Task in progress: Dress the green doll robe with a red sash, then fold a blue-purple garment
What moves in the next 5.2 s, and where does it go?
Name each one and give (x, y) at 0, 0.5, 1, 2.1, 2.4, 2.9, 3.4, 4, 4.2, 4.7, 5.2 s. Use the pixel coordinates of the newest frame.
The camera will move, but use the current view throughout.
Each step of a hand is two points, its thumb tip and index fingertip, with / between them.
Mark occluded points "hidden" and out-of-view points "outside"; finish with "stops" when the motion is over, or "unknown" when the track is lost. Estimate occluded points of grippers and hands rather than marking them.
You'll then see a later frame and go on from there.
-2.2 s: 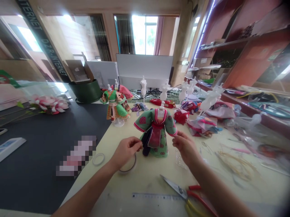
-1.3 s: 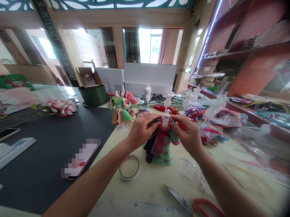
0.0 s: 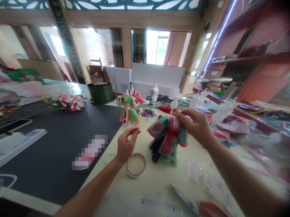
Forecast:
green doll robe with red sash on a mini mannequin: (169, 140) (168, 137) (171, 135) (179, 125) (183, 128) (194, 130) (182, 128) (170, 127) (166, 125) (164, 126) (165, 127)
bare white mini mannequin: (155, 96) (155, 96) (155, 96) (156, 96) (154, 99) (179, 126) (188, 151) (188, 150) (190, 147) stops
blue-purple doll garment: (148, 113) (148, 113) (148, 113) (151, 115) (154, 120) (166, 157) (165, 172) (170, 173) (163, 169) stops
left hand: (138, 131)/(138, 129) (138, 137)/(139, 135) (148, 127)/(149, 127) (155, 112)/(154, 110) (156, 117)/(155, 116) (172, 152)/(171, 154) (176, 172)/(174, 171) (175, 179)/(174, 155) (160, 137)/(160, 132) (167, 112)/(168, 106) (164, 108)/(167, 108)
right hand: (177, 114)/(176, 115) (178, 112)/(176, 113) (182, 113)/(181, 115) (191, 109)/(188, 109) (194, 108)/(193, 109) (202, 107)/(202, 109) (192, 105)/(191, 107) (175, 103)/(175, 105) (170, 103)/(170, 105) (171, 103)/(169, 104) (174, 108)/(172, 109)

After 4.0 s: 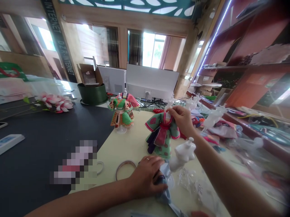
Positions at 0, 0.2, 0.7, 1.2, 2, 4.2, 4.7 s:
blue-purple doll garment: (161, 183) (155, 178) stops
left hand: (167, 189)/(166, 163) (152, 145)/(152, 140) (161, 118)/(161, 112) (158, 114)/(160, 114) (158, 118)/(162, 113) (141, 124)/(142, 122) (141, 120)/(140, 117)
right hand: (169, 109)/(168, 111) (164, 109)/(163, 111) (164, 110)/(162, 111) (167, 115)/(166, 115) (166, 118)/(165, 114) (188, 125)/(173, 124) (188, 124)/(175, 126)

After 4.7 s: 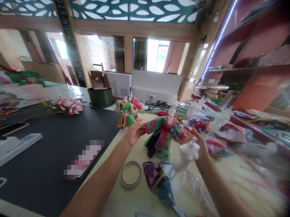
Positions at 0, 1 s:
left hand: (145, 122)/(144, 119) (143, 118)/(141, 111)

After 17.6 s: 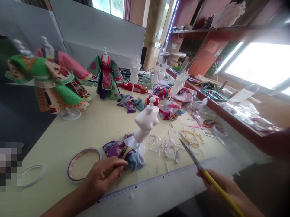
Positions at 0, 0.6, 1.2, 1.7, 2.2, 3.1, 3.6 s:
bare white mini mannequin: (145, 125) (145, 125) (145, 125) (145, 125) (145, 125) (155, 113) (117, 99)
blue-purple doll garment: (124, 153) (124, 153) (124, 153) (124, 153) (124, 153) (113, 157) (117, 200)
scissors with red and yellow handles: (204, 172) (170, 133) (160, 126) (155, 126) (154, 130) stops
roll of tape: (84, 165) (84, 165) (84, 165) (84, 165) (83, 168) (53, 176) (53, 176)
left hand: (120, 167)/(125, 170) (120, 171)/(127, 170) (120, 169)/(126, 169) (113, 163)/(117, 164) (93, 174)/(98, 148) (102, 148)/(111, 145) (113, 183)/(129, 181)
right hand: (204, 184)/(196, 175) (169, 133)/(171, 131) (156, 125)/(159, 122) (153, 125)/(153, 123) (139, 154)/(138, 149) (140, 132)/(142, 138) (114, 118)/(117, 120)

